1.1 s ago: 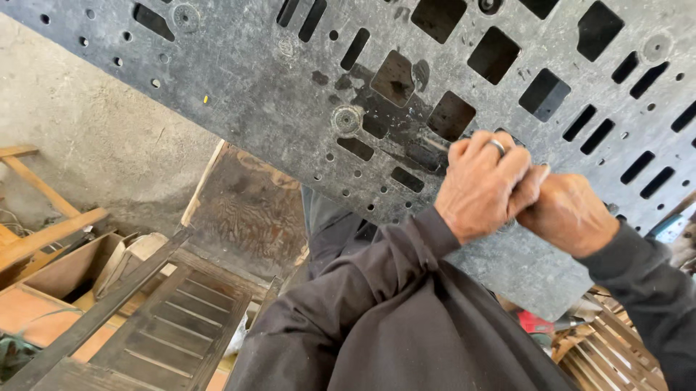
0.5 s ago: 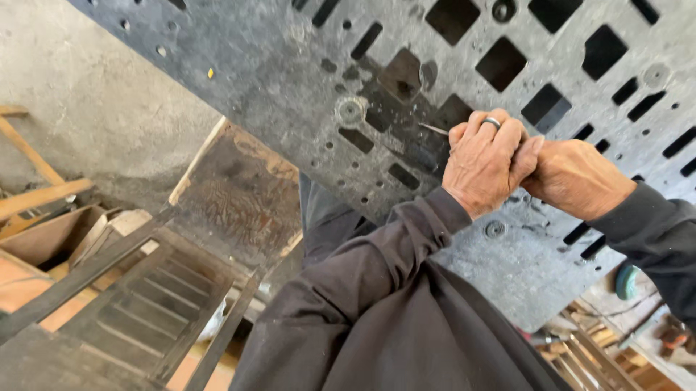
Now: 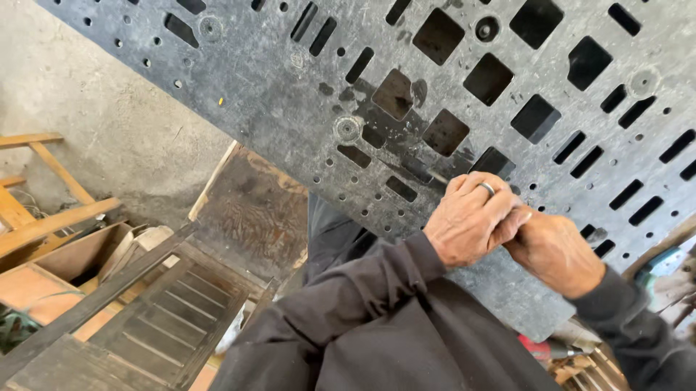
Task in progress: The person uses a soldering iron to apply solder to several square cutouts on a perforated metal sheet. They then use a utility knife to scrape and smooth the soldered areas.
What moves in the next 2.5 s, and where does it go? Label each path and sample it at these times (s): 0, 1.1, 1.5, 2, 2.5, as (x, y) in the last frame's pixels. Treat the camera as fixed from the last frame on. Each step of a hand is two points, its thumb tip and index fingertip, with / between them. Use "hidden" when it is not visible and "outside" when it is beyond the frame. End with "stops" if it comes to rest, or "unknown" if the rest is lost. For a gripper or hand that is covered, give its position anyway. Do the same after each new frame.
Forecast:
utility knife with thin metal blade: (444, 181) (404, 214) stops
left hand: (520, 214)/(513, 199) (411, 293)/(397, 267) (403, 288)/(393, 270) (401, 287)/(391, 275) (390, 150)/(414, 97)
right hand: (502, 232)/(506, 221) (359, 279)/(367, 276) (356, 274)/(362, 272) (354, 273)/(360, 273) (392, 218)/(424, 201)

